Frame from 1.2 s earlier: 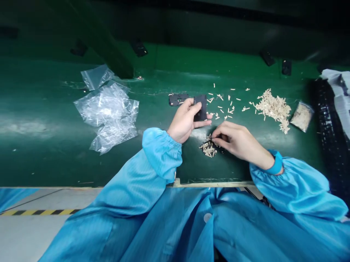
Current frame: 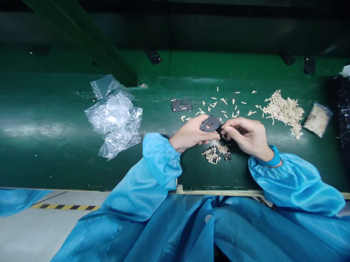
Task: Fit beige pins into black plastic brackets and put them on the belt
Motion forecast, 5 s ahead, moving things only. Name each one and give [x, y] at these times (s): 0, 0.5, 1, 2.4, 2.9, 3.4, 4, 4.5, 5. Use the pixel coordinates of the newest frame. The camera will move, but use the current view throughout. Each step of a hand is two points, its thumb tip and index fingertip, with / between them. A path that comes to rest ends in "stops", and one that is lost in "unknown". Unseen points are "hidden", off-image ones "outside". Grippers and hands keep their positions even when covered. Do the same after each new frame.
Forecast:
black plastic bracket: [211, 124] [207, 121] [213, 132] [208, 118] [203, 114] [207, 118] stops
small beige and black pin: [221, 130] [221, 120] [225, 121] [218, 125] [219, 126] [218, 126] [217, 127] [224, 119] [221, 132]
left hand: [222, 137]/[216, 127] [212, 128]/[208, 123] [218, 140]/[213, 136] [213, 124]/[210, 118] [208, 119]/[205, 115] [216, 125]/[212, 120] [213, 126]/[212, 120] [222, 131]/[216, 114] [222, 130]/[214, 110]
right hand: [225, 129]/[223, 129] [224, 120]/[224, 117] [227, 118]/[228, 117] [218, 126]/[222, 128] [218, 128]/[222, 129] [218, 128]/[221, 130] [222, 128]/[220, 129] [227, 120]/[227, 120] [223, 132]/[226, 136]

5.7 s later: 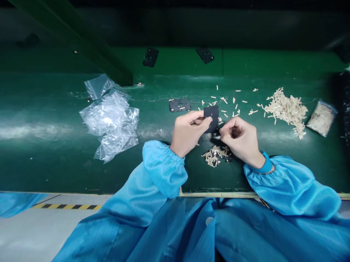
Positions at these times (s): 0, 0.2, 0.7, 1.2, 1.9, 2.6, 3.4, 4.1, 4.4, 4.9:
black plastic bracket: [211, 119] [211, 119] [211, 119] [212, 120] [213, 119] [214, 116] [222, 118] [219, 114] [226, 116] [229, 117]
small beige and black pin: [219, 130] [219, 131] [218, 130] [218, 131] [218, 130] [221, 125] [224, 123] [227, 120] [230, 121] hidden
left hand: [210, 119]/[213, 117] [211, 120]/[213, 117] [211, 121]/[215, 118] [211, 121]/[215, 117] [212, 121]/[215, 119] [213, 117]/[211, 115] [216, 119]/[216, 119] [215, 118]/[202, 113] [217, 120]/[203, 116] [219, 120]/[202, 119]
right hand: [220, 133]/[224, 134] [220, 133]/[223, 133] [219, 134]/[222, 133] [219, 133]/[222, 133] [218, 131]/[222, 132] [221, 125]/[223, 129] [225, 130]/[226, 132] [233, 115]/[233, 123] [233, 118]/[235, 127] [232, 119]/[236, 129]

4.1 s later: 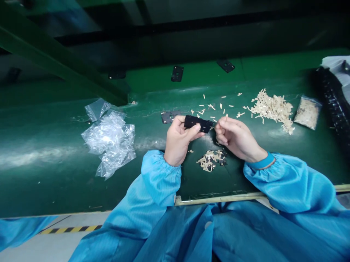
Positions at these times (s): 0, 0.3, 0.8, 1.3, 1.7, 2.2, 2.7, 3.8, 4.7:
black plastic bracket: [199, 124] [204, 126] [206, 126] [202, 126] [205, 129] [204, 127] [199, 129] hidden [219, 81]
black plastic bracket: [177, 74] [177, 74] [177, 74] [177, 74] [177, 74] [177, 74] [177, 74] [206, 68] [187, 118]
left hand: [202, 126]/[191, 122] [204, 128]/[192, 125] [205, 127]/[191, 127] [204, 126]/[193, 126] [207, 130]/[196, 129] [207, 128]/[197, 126] [205, 128]/[194, 129] [196, 120]/[195, 119] [192, 117]/[190, 116]
right hand: [218, 121]/[220, 128] [218, 124]/[222, 132] [217, 125]/[223, 133] [216, 127]/[221, 132] [216, 128]/[218, 131] [216, 126]/[217, 129] [215, 125]/[217, 129] [207, 69]/[211, 71] [225, 153]/[225, 151]

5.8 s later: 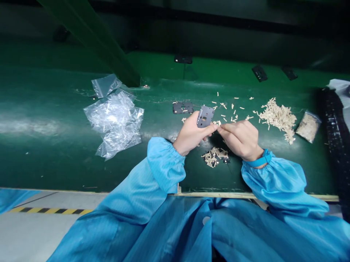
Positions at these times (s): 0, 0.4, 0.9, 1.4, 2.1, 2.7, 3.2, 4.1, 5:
black plastic bracket: [205, 116] [205, 117] [207, 119] [208, 119] [207, 118] [207, 119] [206, 117] [214, 121] [212, 119]
small beige and black pin: [218, 125] [218, 127] [217, 131] [218, 128] [219, 129] [219, 128] [217, 127] [221, 134] [221, 128]
left hand: [218, 126]/[210, 121] [214, 127]/[209, 121] [214, 129]/[210, 123] [215, 127]/[211, 121] [216, 127]/[210, 122] [216, 127]/[211, 121] [214, 127]/[210, 122] [222, 137]/[215, 118] [209, 116]/[213, 119]
right hand: [221, 134]/[216, 134] [220, 127]/[220, 127] [217, 132]/[221, 132] [218, 130]/[221, 130] [218, 132]/[221, 131] [220, 129]/[222, 130] [219, 132]/[216, 130] [224, 134]/[224, 139] [220, 134]/[224, 133]

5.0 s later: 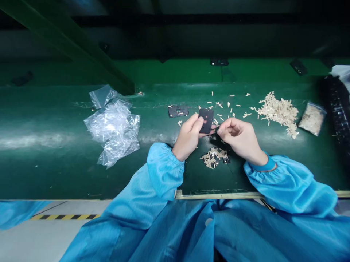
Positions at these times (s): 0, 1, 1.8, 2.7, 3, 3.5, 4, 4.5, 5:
black plastic bracket: [206, 121] [209, 123] [209, 124] [207, 122] [207, 123] [208, 123] [208, 122] [210, 124] [212, 125]
left hand: [204, 117]/[208, 119] [208, 124]/[210, 120] [209, 124]/[210, 121] [207, 122]/[209, 120] [208, 123]/[209, 120] [209, 123]/[210, 121] [210, 122]/[209, 120] [210, 122]/[211, 121] [212, 124]/[210, 123]

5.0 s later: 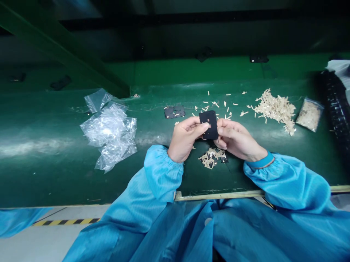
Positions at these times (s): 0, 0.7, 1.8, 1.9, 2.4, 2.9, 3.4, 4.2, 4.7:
black plastic bracket: [208, 125] [205, 120] [206, 124] [208, 126] [206, 123] [204, 124] [245, 65] [248, 67] [251, 69]
black plastic bracket: [204, 55] [204, 55] [204, 55] [204, 55] [204, 55] [204, 55] [204, 55] [198, 67] [167, 127]
left hand: [209, 124]/[207, 123] [207, 122]/[197, 119] [210, 124]/[196, 124] [211, 125]/[197, 125] [209, 123]/[197, 123] [208, 122]/[197, 123] [203, 118]/[201, 116] [193, 111]/[194, 109] [194, 109]/[189, 110]
right hand: [216, 130]/[219, 134] [221, 121]/[225, 128] [220, 124]/[222, 126] [220, 127]/[223, 128] [220, 125]/[220, 126] [216, 124]/[218, 124] [243, 80]/[247, 83] [221, 54]/[221, 73] [212, 149]/[212, 147]

